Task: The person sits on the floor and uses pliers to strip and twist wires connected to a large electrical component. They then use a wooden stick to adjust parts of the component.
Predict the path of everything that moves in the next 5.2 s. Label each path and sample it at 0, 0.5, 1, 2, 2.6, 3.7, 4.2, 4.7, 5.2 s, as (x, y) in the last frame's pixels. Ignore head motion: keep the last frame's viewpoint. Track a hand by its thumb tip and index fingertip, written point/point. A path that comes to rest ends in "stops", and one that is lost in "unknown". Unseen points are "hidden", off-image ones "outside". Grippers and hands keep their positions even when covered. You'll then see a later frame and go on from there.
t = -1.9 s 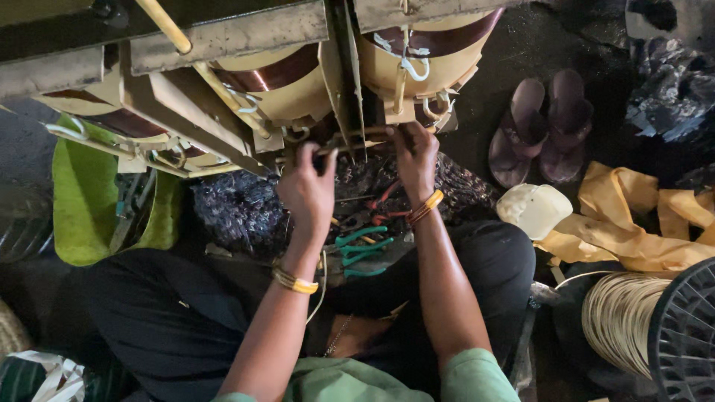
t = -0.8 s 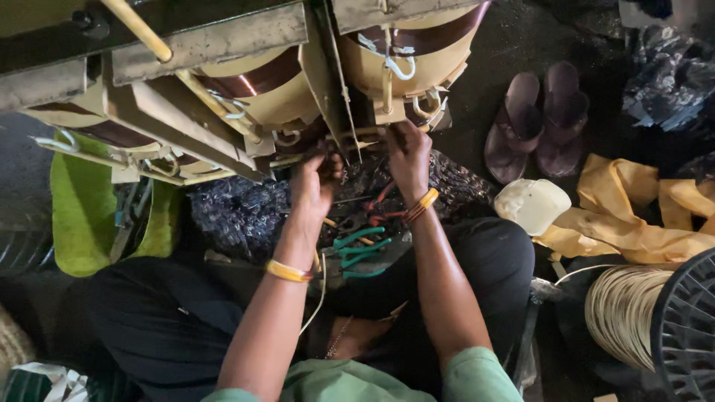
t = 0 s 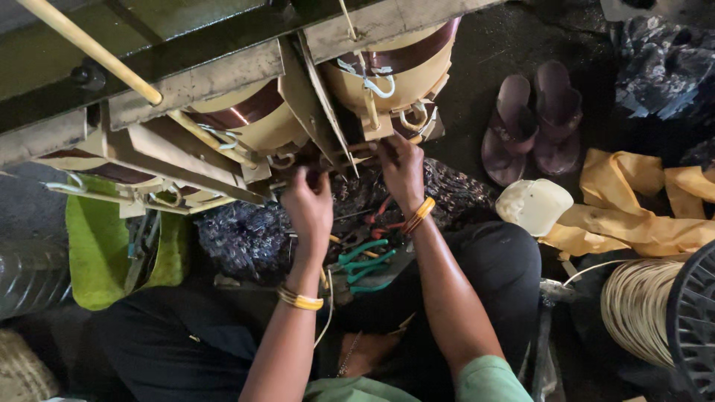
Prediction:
green-handled pliers: (360, 278) (360, 278) (360, 278) (360, 278) (360, 278) (360, 278) (363, 274) (376, 200) (374, 170)
left hand: (324, 171)/(313, 167) (311, 170)/(311, 178) (325, 171)/(319, 171) (323, 175)/(306, 172) (323, 172)/(308, 170) (317, 163)/(325, 162) (319, 169)/(331, 161) (330, 167)/(331, 160) (325, 165)/(323, 157)
right hand: (374, 143)/(375, 138) (373, 144)/(376, 141) (372, 144)/(372, 133) (372, 143)/(372, 135) (372, 143)/(371, 131) (367, 170)/(372, 153) (363, 277)/(360, 259) (369, 217)/(372, 215) (360, 186)/(367, 175)

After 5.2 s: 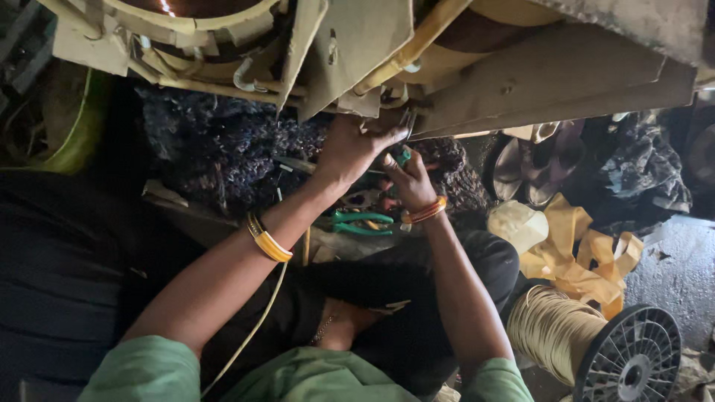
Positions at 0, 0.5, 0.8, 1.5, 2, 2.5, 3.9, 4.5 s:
green-handled pliers: (403, 147) (406, 150) (411, 149) (430, 142) (412, 176) (421, 173) (424, 156) (429, 158)
left hand: (402, 134)/(394, 118) (409, 134)/(406, 122) (412, 136)/(412, 122) (398, 137)/(397, 113) (381, 126)/(383, 114) (389, 131)/(388, 117) (399, 134)/(393, 109) (403, 135)/(397, 109)
right hand: (385, 158)/(389, 147) (389, 159)/(391, 149) (393, 157)/(394, 152) (426, 155)/(448, 140) (399, 193)/(394, 184) (406, 186)/(408, 183) (410, 170)/(409, 165) (412, 167)/(414, 157)

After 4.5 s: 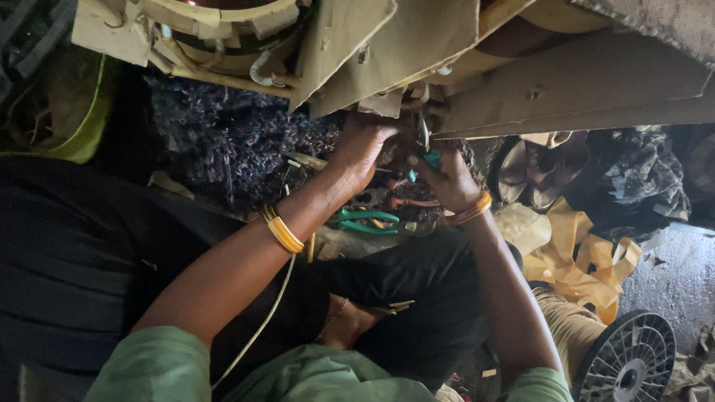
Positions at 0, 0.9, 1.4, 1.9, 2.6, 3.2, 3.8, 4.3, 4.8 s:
green-handled pliers: (428, 153) (435, 161) (438, 166) (438, 179) (428, 165) (444, 164) (419, 175) (423, 165) (424, 166)
left hand: (404, 127)/(398, 101) (404, 124)/(399, 103) (404, 129)/(397, 109) (413, 136)/(396, 106) (408, 132)/(391, 111) (405, 132)/(398, 104) (397, 131)/(389, 113) stops
right hand: (411, 162)/(413, 151) (421, 175)/(422, 164) (428, 180)/(430, 167) (432, 200)/(413, 197) (426, 179)/(439, 148) (439, 177)/(440, 163) (405, 191)/(403, 174) (413, 182)/(413, 168) (419, 179)/(418, 167)

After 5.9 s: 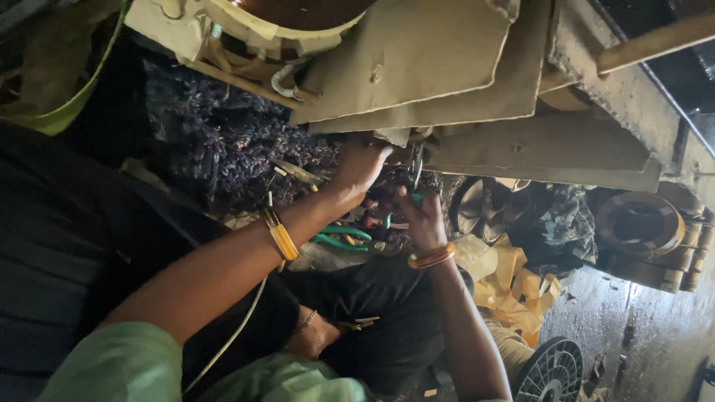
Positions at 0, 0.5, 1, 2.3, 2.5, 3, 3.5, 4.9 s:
green-handled pliers: (414, 184) (410, 186) (337, 229) (332, 241) stops
left hand: (390, 146)/(381, 127) (386, 148)/(379, 133) (391, 170)/(395, 166) (443, 160)/(426, 162) (448, 167)/(432, 170) (436, 161)/(427, 154) (409, 149)/(396, 150) (411, 149)/(409, 148)
right hand: (401, 190)/(398, 187) (396, 194)/(393, 190) (354, 250)/(354, 230) (409, 166)/(420, 160) (411, 164)/(418, 161) (456, 186)/(459, 176) (486, 169)/(475, 161) (480, 165)/(475, 162)

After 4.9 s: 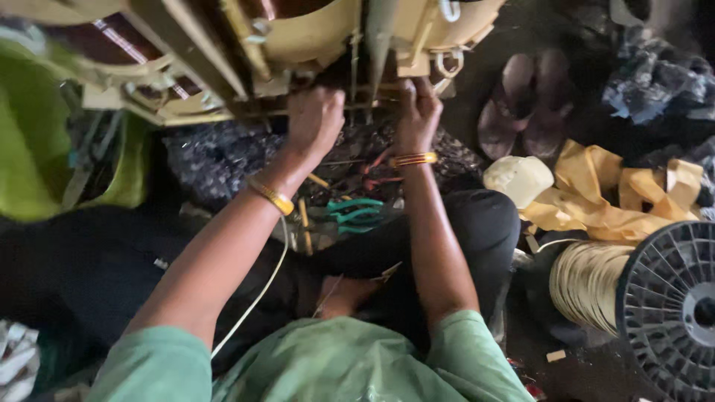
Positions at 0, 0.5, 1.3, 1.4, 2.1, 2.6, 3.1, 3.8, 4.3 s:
long tan stick-like sleeve: (328, 188) (326, 189) (322, 193) (315, 198) (334, 223) (322, 218) (318, 210) (304, 169) hidden
short tan stick-like sleeve: (305, 227) (305, 227) (317, 222) (319, 221) (221, 219) (231, 244) (230, 231) (212, 233) hidden
left hand: (338, 102)/(335, 103) (280, 215)/(276, 209) (319, 218)/(306, 214) (323, 221)/(310, 217) (228, 217)/(223, 204) (231, 234)/(221, 224) (234, 229)/(237, 220) (212, 228)/(220, 220) unknown
right hand: (403, 82)/(399, 82) (326, 181)/(330, 176) (346, 177)/(337, 165) (335, 184)/(328, 171) (349, 214)/(347, 188) (334, 210)/(319, 200) (334, 204)/(321, 196) (311, 210)/(317, 175) unknown

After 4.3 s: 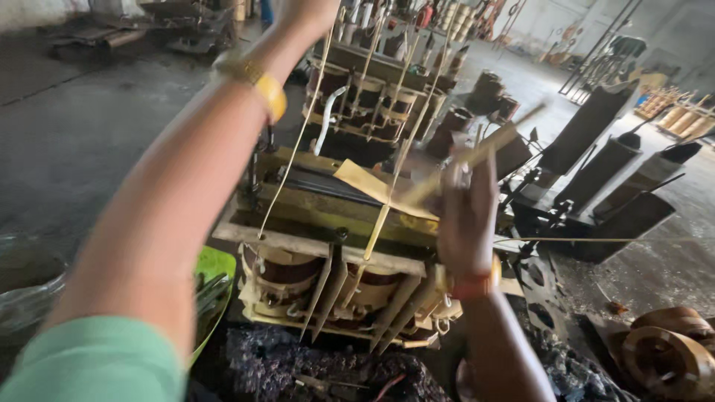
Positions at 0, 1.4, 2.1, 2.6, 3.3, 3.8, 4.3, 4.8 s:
long tan stick-like sleeve: (469, 159) outside outside outside outside (336, 10) (318, 94) (283, 176)
short tan stick-like sleeve: hidden outside outside outside (290, 133) (285, 144) (277, 159) (211, 247)
right hand: (452, 180)/(460, 145) (473, 1)/outside outside outside outside outside (301, 128)/(300, 125) (265, 200)/(268, 188)

